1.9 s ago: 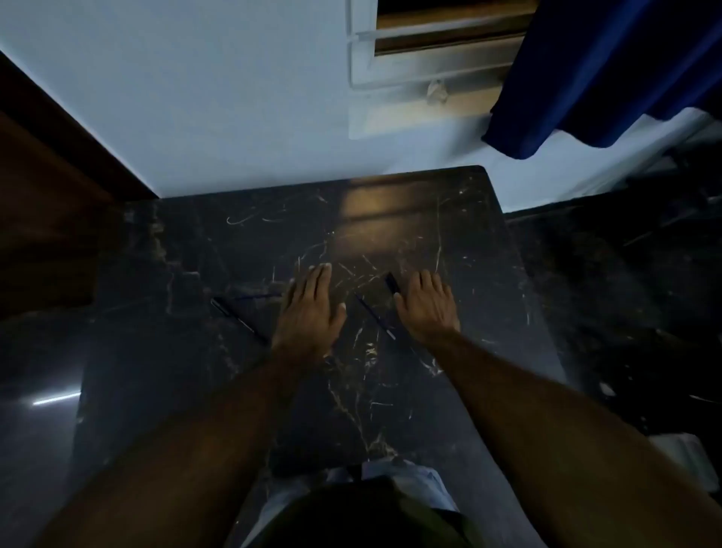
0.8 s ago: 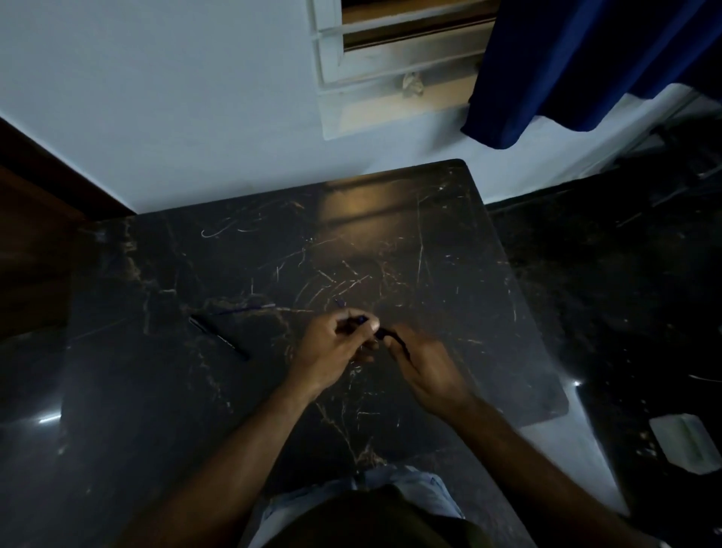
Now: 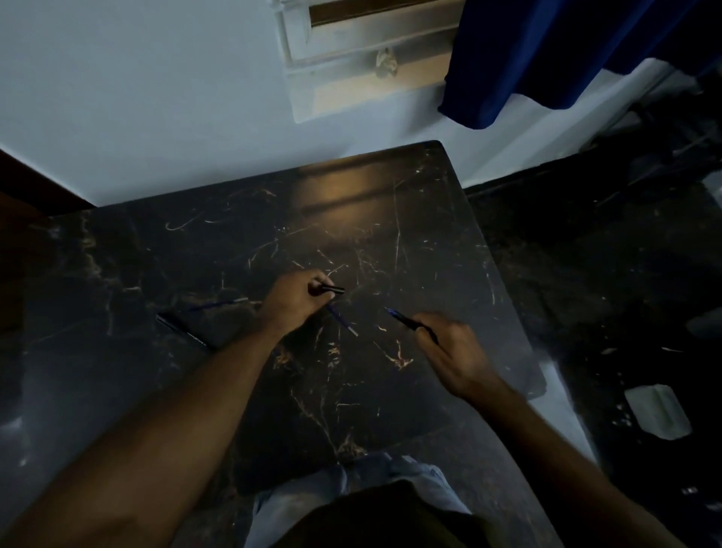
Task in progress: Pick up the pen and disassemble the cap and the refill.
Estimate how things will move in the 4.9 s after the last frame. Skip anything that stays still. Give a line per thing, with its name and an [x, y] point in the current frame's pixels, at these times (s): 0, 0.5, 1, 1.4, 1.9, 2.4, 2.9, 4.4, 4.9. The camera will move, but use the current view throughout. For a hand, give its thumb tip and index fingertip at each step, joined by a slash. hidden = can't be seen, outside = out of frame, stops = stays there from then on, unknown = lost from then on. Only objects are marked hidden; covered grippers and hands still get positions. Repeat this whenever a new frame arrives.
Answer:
black pen barrel: [420, 327] [430, 336] [435, 327] [427, 267] [442, 233] [446, 248] [392, 258] [376, 327] [425, 291]
blue-tipped pen grip section: [398, 315] [407, 320] [403, 305] [384, 259] [366, 242] [351, 253] [305, 261] [293, 307] [269, 260]
left hand: [332, 297]/[334, 288] [330, 286]/[330, 275] [335, 267]/[341, 251] [375, 262]/[379, 253] [366, 239]/[351, 240] [370, 258]/[350, 252] [322, 266]/[322, 257] [277, 293]/[289, 315] [254, 247]/[283, 260]
right hand: [414, 325]/[409, 338] [428, 332]/[418, 340] [423, 328]/[417, 317] [437, 261]/[436, 260] [439, 229]/[430, 237] [442, 245]/[421, 238] [391, 254]/[374, 244] [367, 327]/[354, 314] [416, 285]/[400, 281]

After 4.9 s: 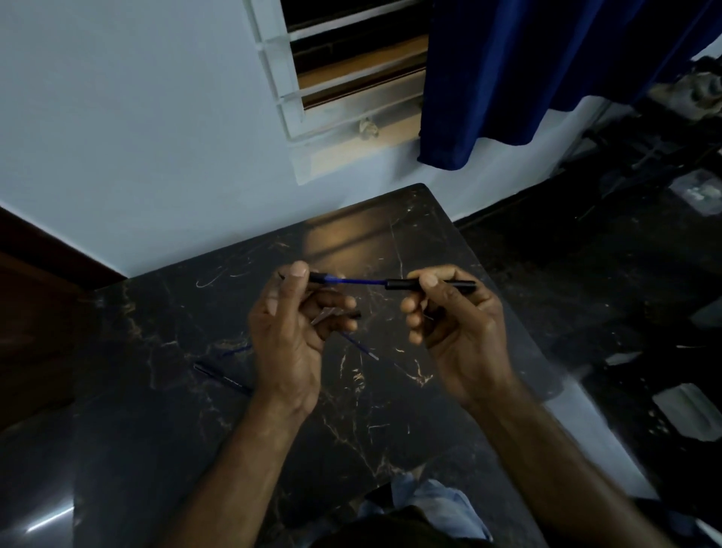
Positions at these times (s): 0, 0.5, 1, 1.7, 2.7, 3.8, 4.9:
black pen barrel: [431, 285] [437, 271] [437, 264] [433, 248] [457, 258] [458, 261] [437, 250]
blue-tipped pen grip section: [312, 277] [331, 310] [317, 295] [329, 312] [351, 326] [358, 326] [357, 326]
blue pen refill: [363, 281] [372, 268] [379, 265] [372, 250] [399, 259] [402, 269] [384, 248]
left hand: [302, 268]/[323, 275] [355, 288]/[358, 272] [352, 273]/[357, 267] [322, 296]/[345, 283] [346, 330]/[350, 324] [364, 329]/[362, 315] [374, 258]/[367, 247]
right hand: [424, 280]/[411, 281] [431, 268]/[418, 268] [430, 262]/[419, 261] [427, 244]/[418, 248] [454, 255]/[443, 257] [454, 259]/[444, 261] [432, 246]/[423, 248]

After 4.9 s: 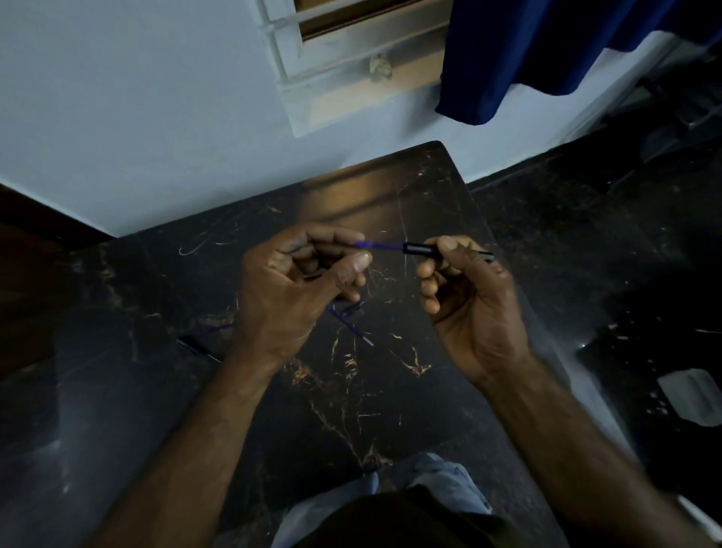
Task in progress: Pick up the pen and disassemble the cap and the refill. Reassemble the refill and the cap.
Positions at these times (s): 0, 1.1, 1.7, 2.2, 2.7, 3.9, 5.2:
black pen barrel: [446, 252] [468, 272] [462, 268] [471, 273] [468, 280] [484, 283] [480, 281]
blue pen refill: [378, 245] [345, 280] [348, 282] stops
blue pen refill: [351, 325] [351, 325] [351, 325] [351, 325] [351, 326] [374, 277] [399, 290]
left hand: [363, 259]/[356, 245] [313, 287]/[315, 285] [321, 292]/[320, 282] [322, 277]/[328, 273] [331, 320]/[338, 307] [332, 303]/[329, 290] [391, 301]/[385, 279]
right hand: [439, 246]/[428, 248] [471, 268]/[461, 270] [464, 265]/[453, 266] [473, 269]/[464, 271] [470, 278]/[460, 278] [470, 282]/[465, 279] [457, 283]/[449, 282]

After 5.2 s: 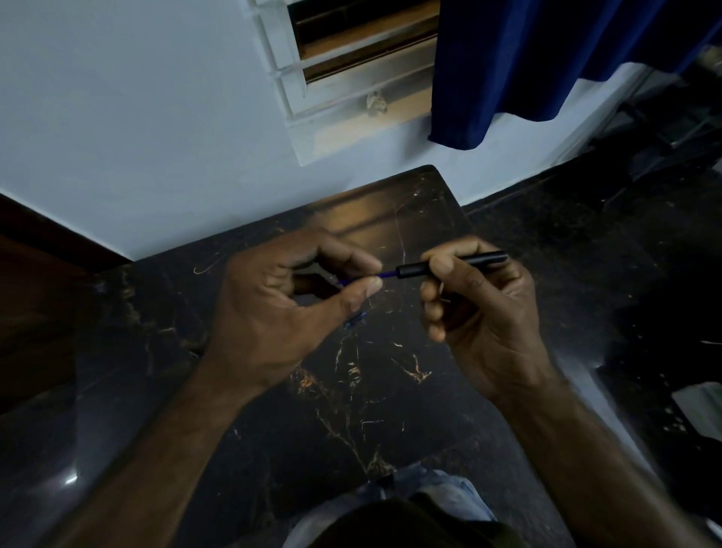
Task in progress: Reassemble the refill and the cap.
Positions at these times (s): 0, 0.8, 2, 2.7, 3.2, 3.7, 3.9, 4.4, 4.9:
black pen barrel: [451, 264] [465, 264] [517, 248] [432, 288] [380, 349] [267, 414] [239, 418] [301, 407] [372, 358]
blue-tipped pen grip section: [355, 320] [355, 320] [366, 243] [266, 278] [229, 329] [180, 387] [161, 401] [235, 361] [299, 339]
blue pen refill: [385, 275] [423, 264] [438, 242] [345, 280] [294, 330] hidden hidden hidden hidden
left hand: [376, 280]/[370, 260] [349, 289]/[348, 286] [377, 251]/[378, 236] [271, 290]/[268, 271] [231, 344]/[222, 323] [180, 409]/[178, 384] [165, 418]/[158, 398] [230, 393]/[231, 374] [301, 352]/[309, 333]
right hand: [432, 266]/[427, 267] [463, 259]/[459, 263] [503, 237]/[501, 245] [415, 280]/[409, 284] [355, 340]/[355, 338] [244, 411]/[243, 396] [204, 426]/[221, 407] [314, 388]/[311, 422] [369, 366]/[377, 358]

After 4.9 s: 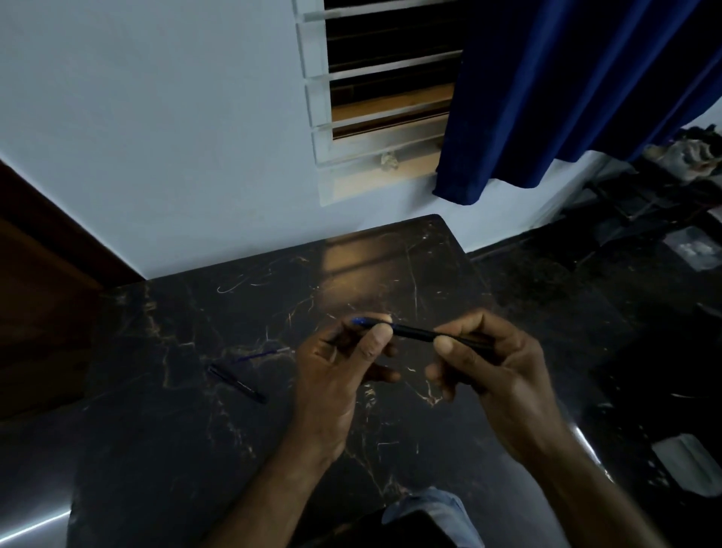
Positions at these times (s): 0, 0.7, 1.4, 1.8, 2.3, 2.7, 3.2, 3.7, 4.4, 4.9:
black pen barrel: [442, 338] [438, 339] [483, 303] [478, 288] [484, 275] [475, 258] [512, 277] [521, 278] [544, 234] [489, 264]
black pen cap: hidden [382, 315] hidden hidden hidden hidden [371, 326] [369, 336] [439, 264] [424, 279]
blue-tipped pen grip section: [375, 325] [391, 332] [426, 290] [423, 283] [424, 271] [418, 258] [466, 277] [475, 278] [486, 246] hidden
left hand: [384, 330]/[386, 318] [408, 331]/[400, 326] [436, 293]/[435, 283] [438, 285]/[437, 275] [436, 275]/[440, 266] [432, 262]/[430, 253] [372, 328]/[374, 318] [375, 335]/[371, 328] [445, 266]/[444, 249] [431, 279]/[430, 262]
right hand: [442, 341]/[441, 342] [452, 325]/[441, 336] [498, 278]/[479, 310] [487, 277]/[482, 301] [481, 268]/[477, 271] [473, 250]/[473, 263] [510, 271]/[510, 275] [521, 277]/[515, 272] [549, 228]/[537, 227] [488, 269]/[481, 264]

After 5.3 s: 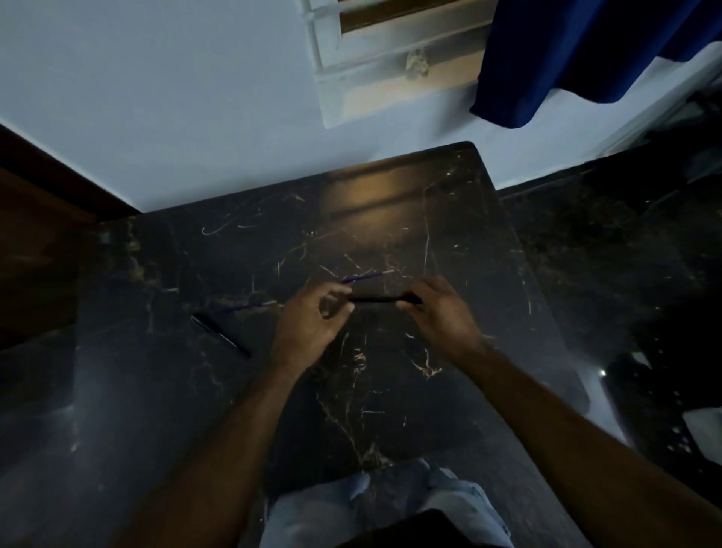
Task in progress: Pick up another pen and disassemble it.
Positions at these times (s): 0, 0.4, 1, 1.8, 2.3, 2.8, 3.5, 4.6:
black pen barrel: [386, 299] [387, 291] [374, 291] [374, 291] [374, 291] [374, 291] [374, 291] hidden
black pen cap: [347, 299] [364, 291] [338, 288] stops
black pen with blue tip: [224, 338] [224, 338] [224, 338] [204, 334] [175, 252] [274, 273] [230, 331] [201, 279]
black pen cap with blue clip: [204, 323] [204, 323] [204, 323] [177, 305] [107, 251] outside [213, 331] hidden
left hand: [352, 306]/[351, 292] [304, 361]/[311, 353] [170, 333]/[171, 322] [140, 293]/[164, 284] [67, 255]/[63, 253] outside [210, 332]/[206, 327] [98, 282]/[103, 268]
right hand: [402, 305]/[402, 298] [399, 292]/[400, 288] [268, 320]/[271, 315] [183, 325]/[186, 326] [121, 254]/[131, 250] [212, 276]/[229, 272] [186, 326]/[189, 327] [152, 280]/[149, 295]

